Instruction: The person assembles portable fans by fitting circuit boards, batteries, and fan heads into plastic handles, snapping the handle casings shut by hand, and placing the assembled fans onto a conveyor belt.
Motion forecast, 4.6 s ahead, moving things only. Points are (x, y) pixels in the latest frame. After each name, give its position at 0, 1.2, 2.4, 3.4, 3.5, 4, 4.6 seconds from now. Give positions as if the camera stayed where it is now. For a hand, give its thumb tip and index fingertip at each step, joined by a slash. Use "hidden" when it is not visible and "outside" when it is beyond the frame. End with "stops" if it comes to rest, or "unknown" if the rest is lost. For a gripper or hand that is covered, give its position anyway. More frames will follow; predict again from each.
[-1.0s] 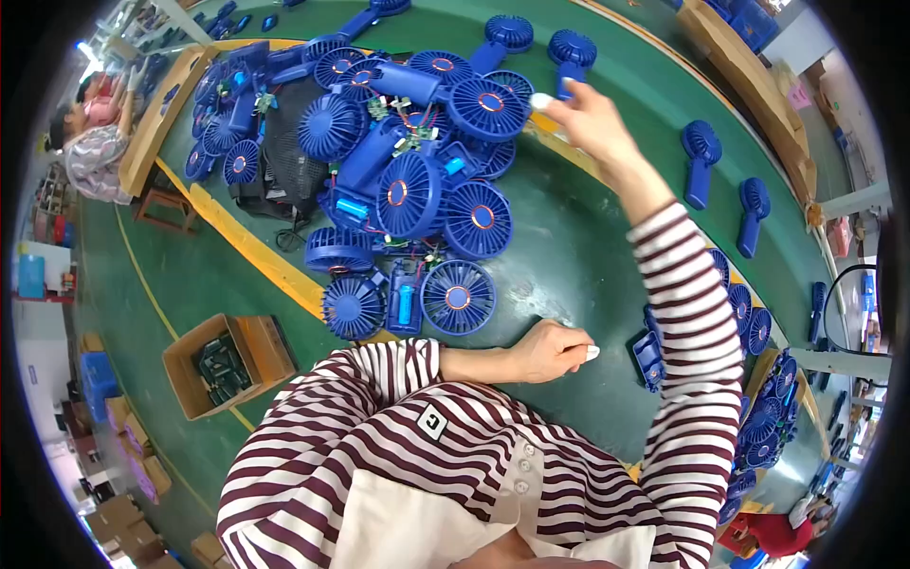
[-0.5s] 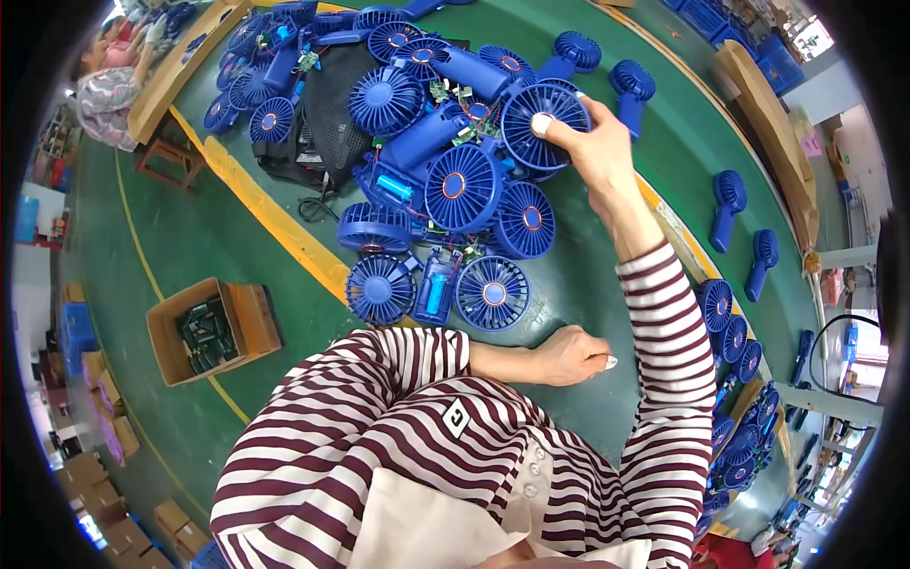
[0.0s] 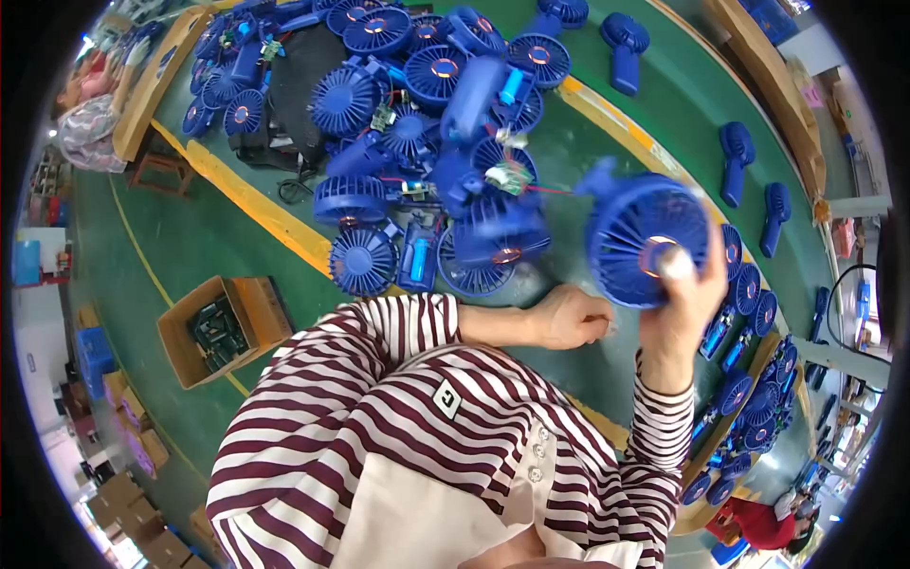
round blue fan head: (647, 239) (660, 410) (674, 396) (661, 356) (654, 363) (655, 387) (659, 344)
blue fan head with wired handle: (500, 232) (625, 309) (633, 220) (479, 51) (421, 50) (503, 103) (503, 103)
blue handle casing with battery: hidden (563, 336) (663, 346) (622, 329) (615, 322) (606, 309) (572, 327)
left hand: (605, 328)/(604, 332) (590, 310)/(641, 315) (643, 247)/(646, 186) (451, 32)/(455, 21) (415, 39)/(415, 32) (611, 316)/(630, 287) (612, 333)/(610, 326)
right hand: (659, 246)/(686, 190) (669, 420)/(706, 391) (685, 404)/(713, 377) (675, 361)/(700, 336) (668, 369)/(691, 345) (671, 392)/(687, 373) (691, 341)/(687, 323)

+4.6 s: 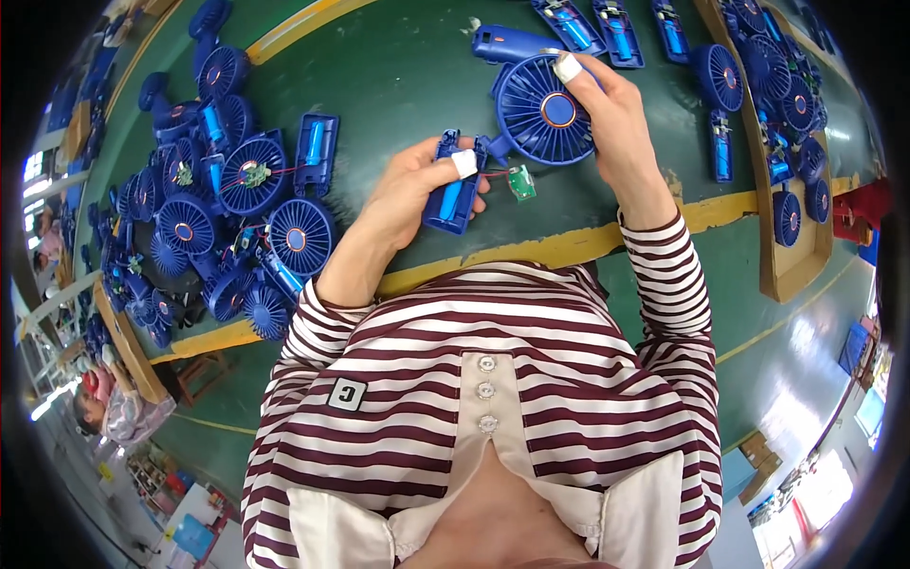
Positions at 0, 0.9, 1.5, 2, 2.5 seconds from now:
round blue fan head: (547, 108) (473, 100) (428, 84) (452, 94) (467, 106)
blue handle casing with battery: (452, 185) (441, 196) (424, 190) (439, 194) (442, 210)
small green circuit board: (520, 182) (502, 189) (469, 162) (428, 168) (426, 183)
left hand: (465, 158)/(474, 149) (456, 161)/(461, 169) (425, 132)/(438, 149) (450, 155)/(456, 154) (461, 178)/(463, 174)
right hand: (561, 70)/(548, 59) (464, 52)/(462, 50) (477, 173)/(471, 140) (460, 195)/(432, 150) (459, 184)/(449, 165)

